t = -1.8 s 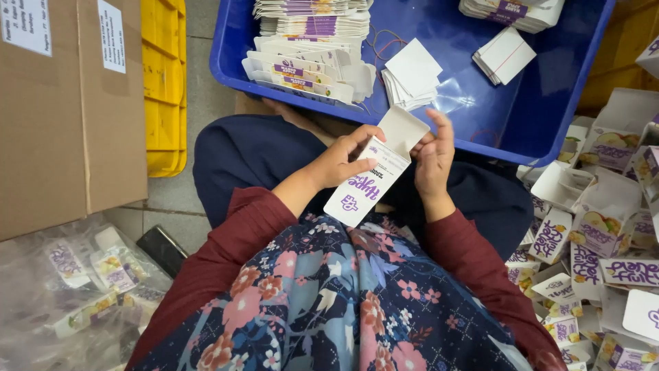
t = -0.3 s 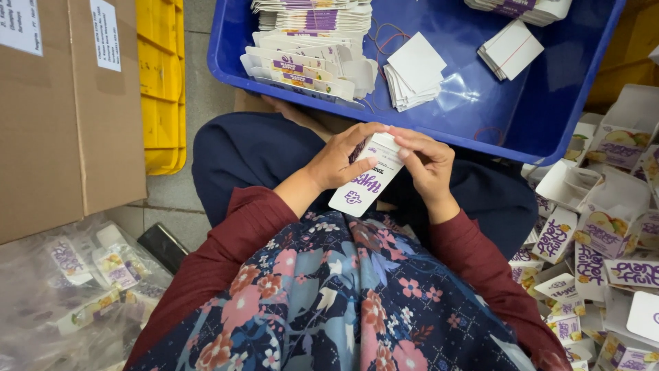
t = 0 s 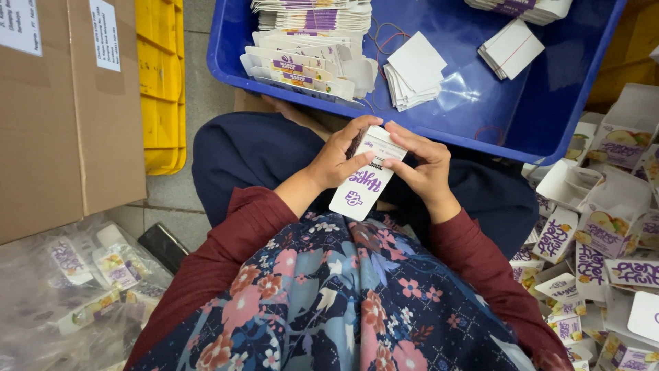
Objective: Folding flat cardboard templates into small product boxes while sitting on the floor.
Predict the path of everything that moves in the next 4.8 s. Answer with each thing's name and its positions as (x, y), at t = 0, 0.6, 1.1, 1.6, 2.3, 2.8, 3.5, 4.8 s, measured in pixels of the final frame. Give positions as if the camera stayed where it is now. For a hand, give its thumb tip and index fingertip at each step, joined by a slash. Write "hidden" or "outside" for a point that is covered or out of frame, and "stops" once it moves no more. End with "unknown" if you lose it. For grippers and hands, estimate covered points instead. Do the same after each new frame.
white and purple fruit-print carton: (369, 172) (375, 169) (377, 168) (382, 165) (486, 160) (463, 181) (363, 100) (361, 87)
white cardboard insert: (417, 61) (417, 61) (417, 61) (417, 61) (417, 61) (417, 61) (417, 61) (434, 62)
left hand: (372, 156)/(380, 122) (377, 157)/(382, 128) (383, 157)/(383, 134) (384, 154)/(381, 120) (318, 76)/(316, 51) (374, 154)/(383, 114) (357, 115)/(344, 87) (357, 127)/(359, 93)
right hand: (381, 162)/(391, 135) (386, 152)/(398, 128) (392, 148)/(399, 138) (392, 147)/(406, 113) (473, 181)/(493, 156) (478, 177)/(467, 185) (431, 82)/(448, 40) (454, 68)/(465, 39)

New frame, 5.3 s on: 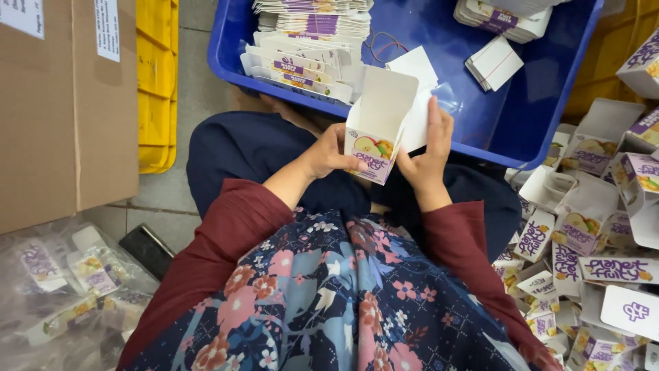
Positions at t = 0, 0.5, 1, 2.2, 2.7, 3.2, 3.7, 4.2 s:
white and purple fruit-print carton: (377, 132) (383, 138) (371, 129) (379, 144) (379, 144) (375, 148) (376, 152) (370, 150)
white cardboard insert: (416, 122) (413, 137) (466, 114) (407, 163) (408, 157) hidden hidden hidden
left hand: (367, 171)/(371, 144) (368, 176)/(372, 149) (363, 155)/(354, 114) (368, 159)/(374, 119) (368, 162)/(367, 103) (367, 142)/(368, 100) (370, 141)/(372, 105) (363, 133)/(367, 105)
right hand: (396, 136)/(434, 97) (396, 134)/(415, 109) (462, 126)/(484, 116) (405, 178)/(410, 162) (396, 174)/(399, 161) (395, 174)/(393, 162) (393, 169)/(388, 169) (394, 162)/(385, 164)

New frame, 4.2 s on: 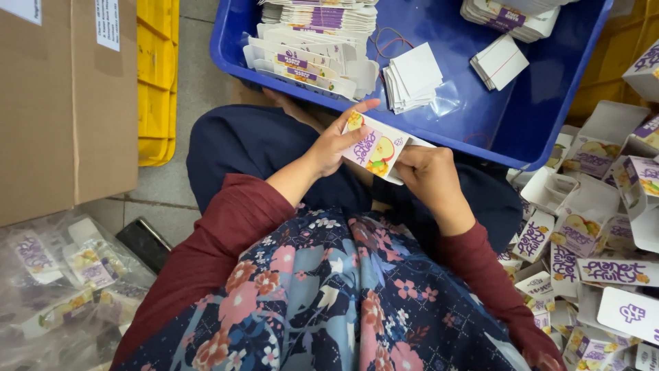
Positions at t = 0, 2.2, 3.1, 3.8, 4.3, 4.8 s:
white and purple fruit-print carton: (301, 73) (323, 83) (379, 64) (380, 97) (358, 171) (394, 119)
left hand: (369, 128)/(373, 99) (314, 81)/(319, 78) (337, 70)/(333, 66) (348, 97)/(348, 84) (368, 141)/(380, 86) (391, 170)/(382, 99)

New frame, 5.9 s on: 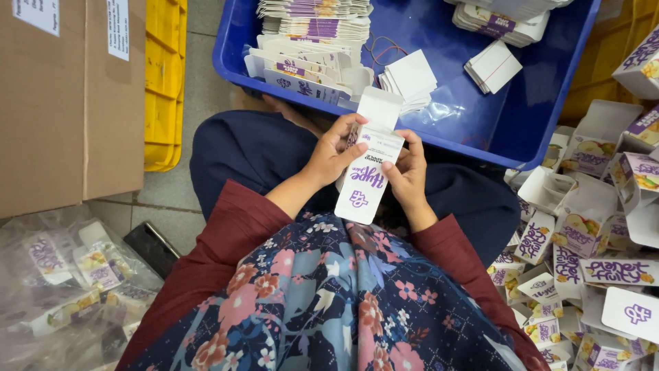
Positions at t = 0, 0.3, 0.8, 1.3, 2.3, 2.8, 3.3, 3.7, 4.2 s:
white and purple fruit-print carton: (369, 160) (371, 163) (370, 170) (367, 175) (361, 183) (361, 181) (362, 182) (363, 183) (367, 184)
left hand: (369, 146)/(367, 120) (371, 157)/(368, 126) (372, 167)/(369, 138) (372, 173)/(373, 147) (370, 172)/(368, 131) (367, 167)/(368, 130) (366, 163)/(370, 131) (366, 166)/(371, 136) (371, 164)/(373, 140)
right hand: (385, 165)/(398, 130) (377, 171)/(400, 139) (402, 161)/(387, 149) (398, 157)/(420, 124) (396, 162)/(392, 150) (376, 176)/(386, 145) (375, 173)/(390, 136) (376, 170)/(385, 147) (382, 164)/(386, 145)

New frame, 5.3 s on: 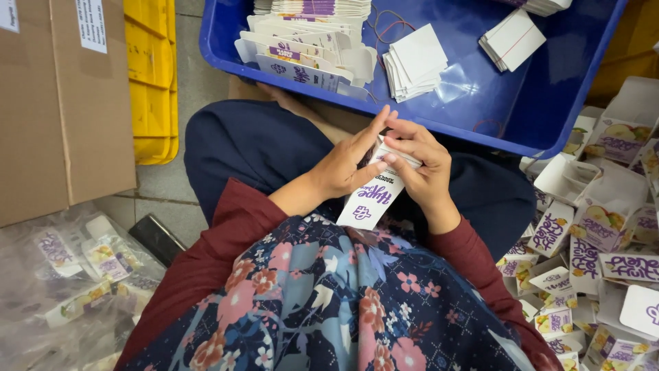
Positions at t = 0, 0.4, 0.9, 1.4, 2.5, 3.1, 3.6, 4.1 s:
white and purple fruit-print carton: (378, 182) (377, 182) (373, 154) (386, 136) (350, 86) (348, 86) (357, 100) (361, 107)
white cardboard insert: (419, 52) (419, 52) (419, 52) (419, 52) (424, 49) (436, 61) (413, 105) (401, 120)
left hand: (386, 165)/(389, 107) (389, 166)/(398, 115) (361, 116)/(370, 88) (365, 191)/(378, 110) (345, 126)/(362, 86) (354, 119)/(357, 95) (354, 137)/(369, 108) (354, 143)/(371, 117)
right hand: (382, 156)/(383, 137) (388, 158)/(388, 136) (416, 146)/(431, 109) (385, 167)/(398, 118) (438, 53)/(454, 42) (453, 64)/(462, 59) (426, 108)/(444, 89) (392, 121)/(404, 107)

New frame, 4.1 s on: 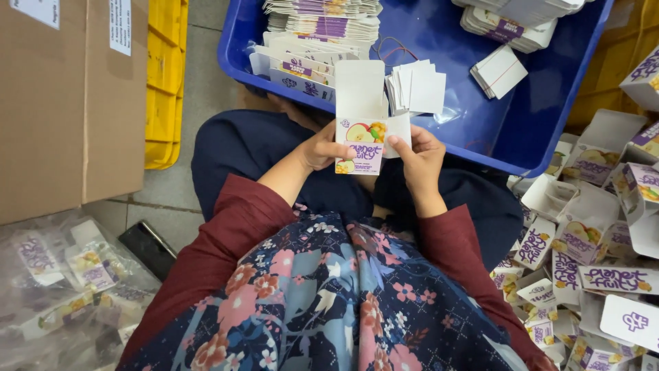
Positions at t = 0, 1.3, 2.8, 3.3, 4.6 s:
white and purple fruit-print carton: (360, 122) (368, 132) (366, 139) (362, 145) (382, 117)
white cardboard insert: (396, 135) (434, 122) (396, 148) hidden hidden
left hand: (353, 154)/(369, 131) (357, 153)/(356, 115) (357, 144)/(354, 101) (354, 142)/(357, 104) (357, 129)/(354, 108)
right hand: (388, 136)/(399, 124) (448, 127)/(439, 115) (396, 159)/(399, 142) (380, 162)/(381, 148) (380, 181)/(420, 134)

